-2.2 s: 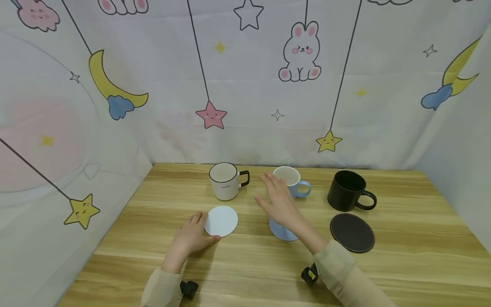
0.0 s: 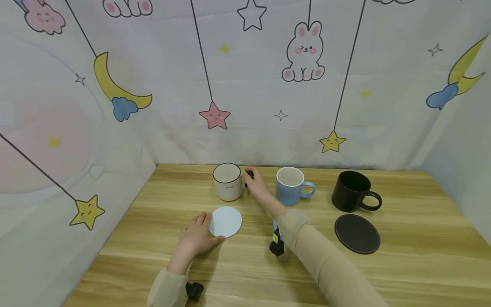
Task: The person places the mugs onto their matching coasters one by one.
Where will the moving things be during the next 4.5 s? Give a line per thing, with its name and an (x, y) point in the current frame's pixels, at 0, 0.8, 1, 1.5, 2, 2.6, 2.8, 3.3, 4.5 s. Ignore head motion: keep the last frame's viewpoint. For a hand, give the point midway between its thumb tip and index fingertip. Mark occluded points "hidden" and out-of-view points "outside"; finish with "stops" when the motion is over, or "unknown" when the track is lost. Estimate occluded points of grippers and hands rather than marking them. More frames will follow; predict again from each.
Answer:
right hand: (240, 170) (238, 169) (239, 171) (239, 172) (239, 172) (239, 174) (238, 175) (238, 177) (242, 181)

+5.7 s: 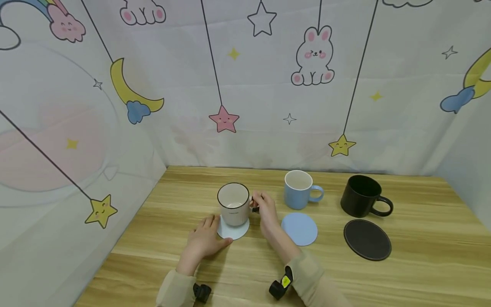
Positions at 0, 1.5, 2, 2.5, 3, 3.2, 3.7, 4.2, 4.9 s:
right hand: (250, 196) (248, 202) (244, 203) (243, 203) (247, 202) (251, 200) (261, 204) (277, 205) (297, 205)

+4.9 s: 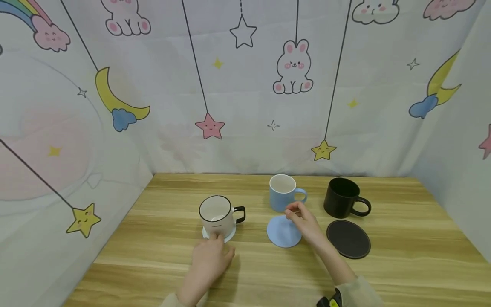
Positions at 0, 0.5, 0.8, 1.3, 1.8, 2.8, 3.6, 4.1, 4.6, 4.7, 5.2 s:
left hand: (225, 241) (236, 243) (244, 238) (254, 230) (262, 225) (272, 225) stops
right hand: (281, 207) (286, 204) (290, 202) (295, 197) (299, 193) (296, 187) (292, 187) stops

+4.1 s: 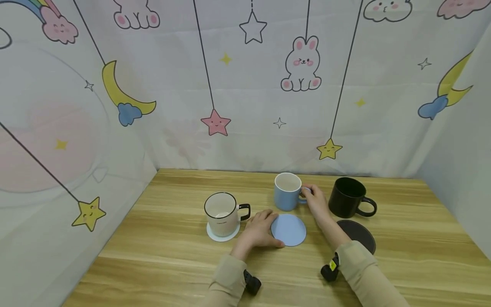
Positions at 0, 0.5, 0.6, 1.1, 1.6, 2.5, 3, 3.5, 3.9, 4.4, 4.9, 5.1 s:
light blue mug: (288, 191) (288, 192) (288, 191) (287, 192) (285, 192) (283, 193) (284, 194) (286, 195) (288, 196) (292, 201) (294, 204) (294, 205)
right hand: (297, 186) (297, 189) (297, 189) (297, 189) (295, 190) (294, 192) (295, 194) (297, 195) (300, 196) (304, 200) (307, 203) (308, 205)

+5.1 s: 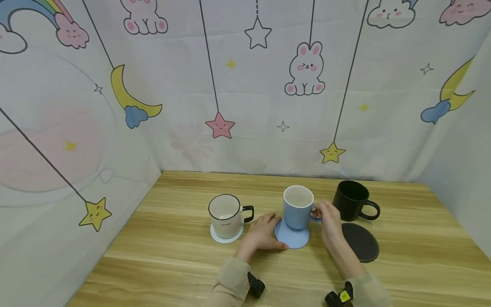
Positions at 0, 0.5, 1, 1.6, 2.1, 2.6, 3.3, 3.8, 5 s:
light blue mug: (298, 207) (298, 211) (296, 216) (295, 219) stops
left hand: (280, 229) (280, 229) (279, 229) (280, 230) (279, 230) (279, 230) (279, 231) (277, 235) (281, 246)
right hand: (312, 207) (314, 211) (313, 216) (311, 217) (310, 219) (308, 219) (307, 219) (308, 217) (333, 213)

